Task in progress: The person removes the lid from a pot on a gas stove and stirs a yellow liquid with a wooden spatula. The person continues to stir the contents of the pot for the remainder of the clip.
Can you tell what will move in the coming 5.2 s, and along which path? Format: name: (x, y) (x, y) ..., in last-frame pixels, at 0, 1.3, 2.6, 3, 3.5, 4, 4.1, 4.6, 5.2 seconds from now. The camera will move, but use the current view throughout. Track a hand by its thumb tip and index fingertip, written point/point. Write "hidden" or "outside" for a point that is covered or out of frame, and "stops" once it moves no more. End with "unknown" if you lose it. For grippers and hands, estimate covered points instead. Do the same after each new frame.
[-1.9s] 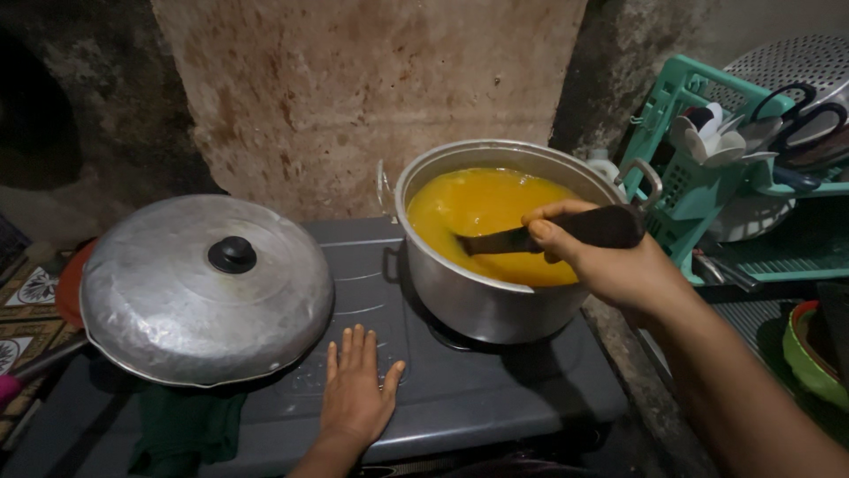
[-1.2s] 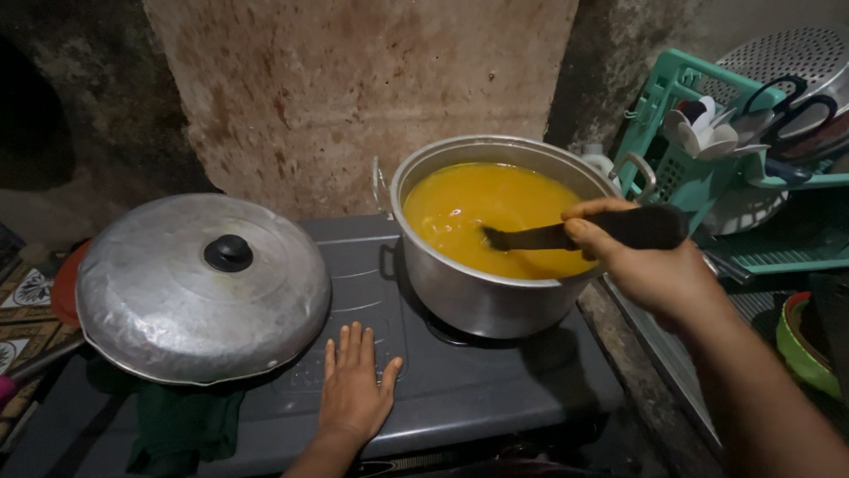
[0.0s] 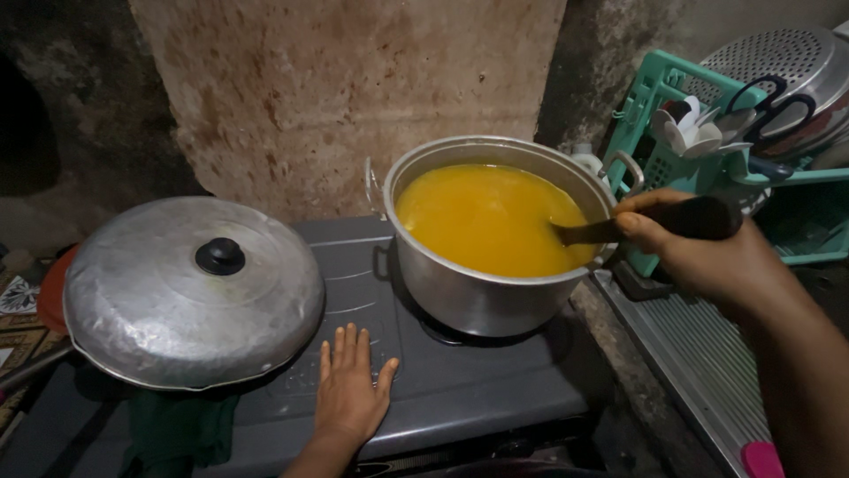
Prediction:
dark wooden spatula: (609, 231) (548, 251) (622, 225) (583, 229) (522, 237) (511, 232) (515, 228) (532, 205) (584, 206)
right hand: (624, 219)/(622, 217) (559, 231)/(559, 238) (632, 203)/(637, 204) (594, 216)/(593, 218) (530, 228)/(526, 228) (521, 219)/(515, 219) (524, 216)/(518, 214) (542, 196)/(541, 193) (593, 196)/(592, 191)

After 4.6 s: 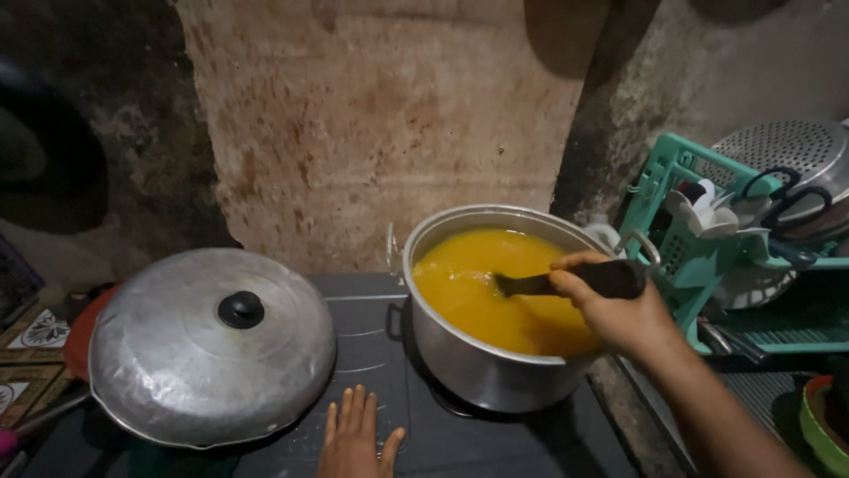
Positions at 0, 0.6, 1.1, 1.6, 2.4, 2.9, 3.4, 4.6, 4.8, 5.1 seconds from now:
dark wooden spatula: (547, 284) (598, 288) (570, 280) (517, 289) (553, 321) (600, 310) (631, 306) (553, 332) (552, 331) (566, 321)
right hand: (556, 277)/(556, 273) (607, 279)/(606, 274) (575, 269)/(576, 266) (524, 283)/(521, 279) (563, 310)/(557, 306) (611, 305)/(606, 299) (640, 294)/(641, 294) (561, 315)/(559, 324) (561, 315)/(559, 320) (576, 309)/(574, 309)

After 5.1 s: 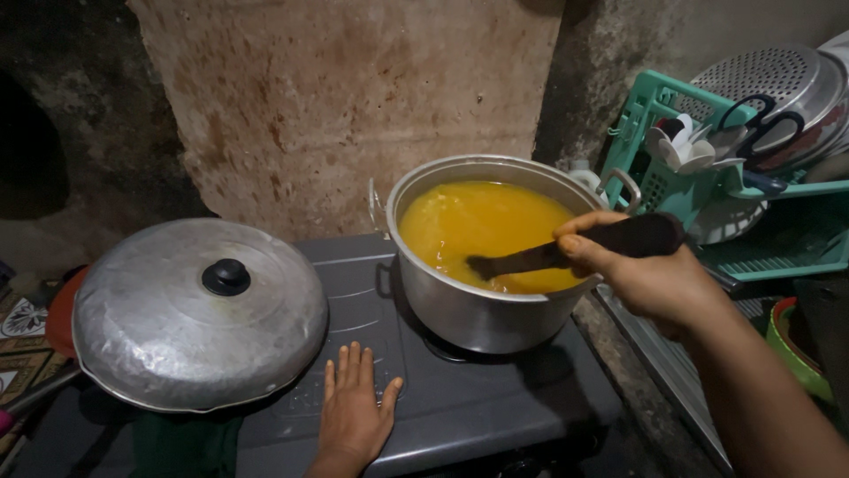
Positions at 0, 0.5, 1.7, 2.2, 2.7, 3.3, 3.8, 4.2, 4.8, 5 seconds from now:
dark wooden spatula: (553, 255) (590, 235) (514, 240) (502, 241) (525, 226) (600, 230) (585, 244) (539, 257) (533, 261) (554, 259)
right hand: (563, 242)/(561, 243) (598, 226)/(595, 223) (518, 231)/(516, 233) (508, 233)/(507, 229) (533, 220)/(534, 212) (607, 215)/(607, 213) (594, 230)/(592, 237) (545, 244)/(545, 248) (543, 248)/(537, 250) (562, 241)/(560, 246)

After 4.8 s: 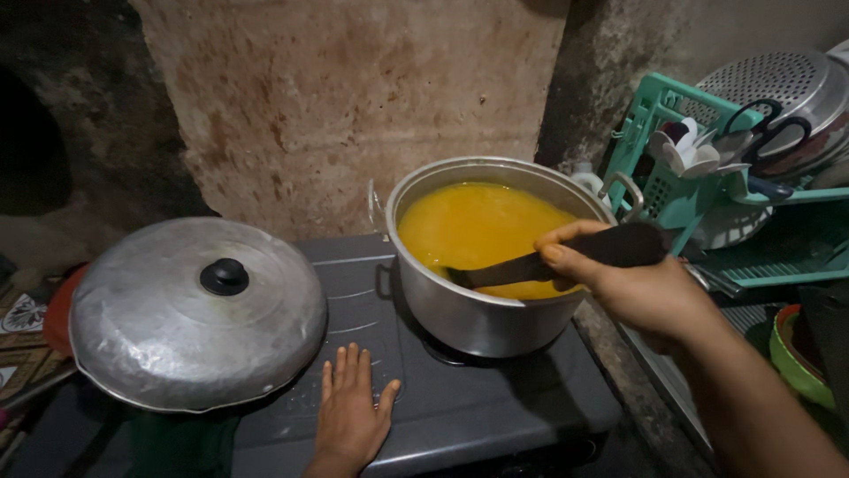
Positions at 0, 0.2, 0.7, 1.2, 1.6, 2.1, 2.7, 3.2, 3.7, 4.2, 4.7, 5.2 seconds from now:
dark wooden spatula: (535, 266) (556, 263) (606, 248) (618, 247) (628, 254) (565, 266) (552, 262) (590, 242) (587, 236) (539, 242) (495, 253) (507, 236)
right hand: (545, 252)/(539, 254) (565, 246)/(562, 250) (621, 231)/(615, 235) (628, 231)/(629, 234) (631, 232)/(638, 250) (575, 247)/(574, 259) (559, 248)/(557, 249) (603, 232)/(599, 230) (597, 227)/(598, 223) (547, 235)/(545, 234) (502, 241)/(500, 244) (514, 228)/(514, 224)

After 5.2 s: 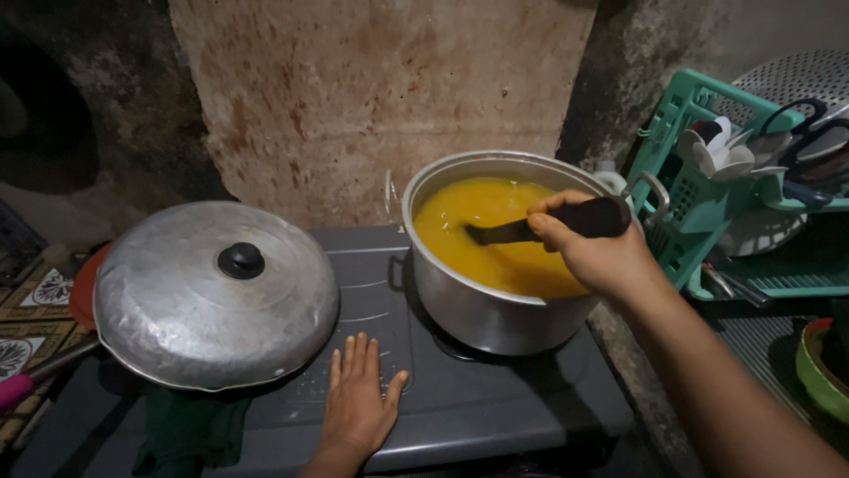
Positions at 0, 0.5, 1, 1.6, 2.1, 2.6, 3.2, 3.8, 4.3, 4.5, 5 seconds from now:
dark wooden spatula: (525, 230) (583, 221) (638, 236) (593, 252) (538, 265) (560, 262) (629, 246) (636, 252) (598, 260) (566, 262) (547, 256)
right hand: (533, 221)/(534, 218) (592, 212)/(592, 207) (651, 221)/(650, 220) (604, 244)/(599, 248) (543, 251)/(544, 260) (569, 246)/(566, 252) (640, 230)/(637, 232) (639, 233)/(647, 246) (603, 238)/(607, 249) (574, 244)/(577, 260) (554, 244)/(553, 247)

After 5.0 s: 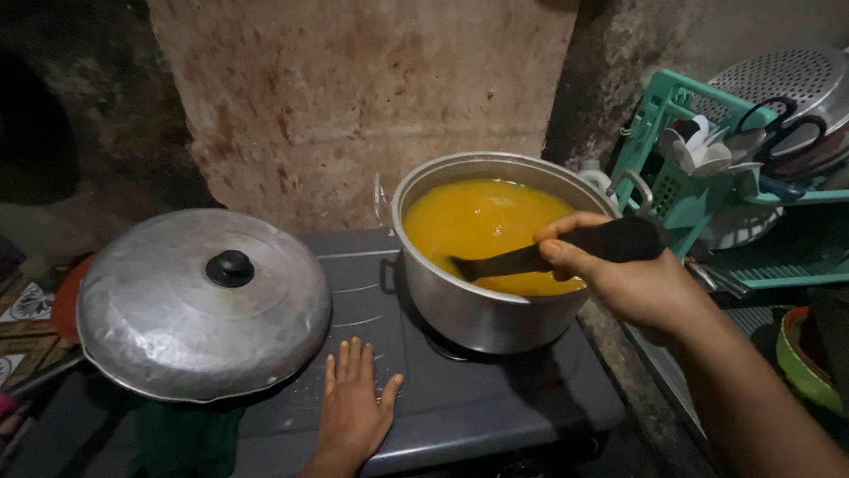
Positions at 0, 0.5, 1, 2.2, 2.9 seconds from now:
dark wooden spatula: (535, 258) (581, 240) (590, 234) (507, 247) (547, 226)
right hand: (541, 246)/(540, 248) (593, 233)/(590, 229) (599, 226)/(599, 219) (513, 238)/(513, 234) (557, 223)/(559, 217)

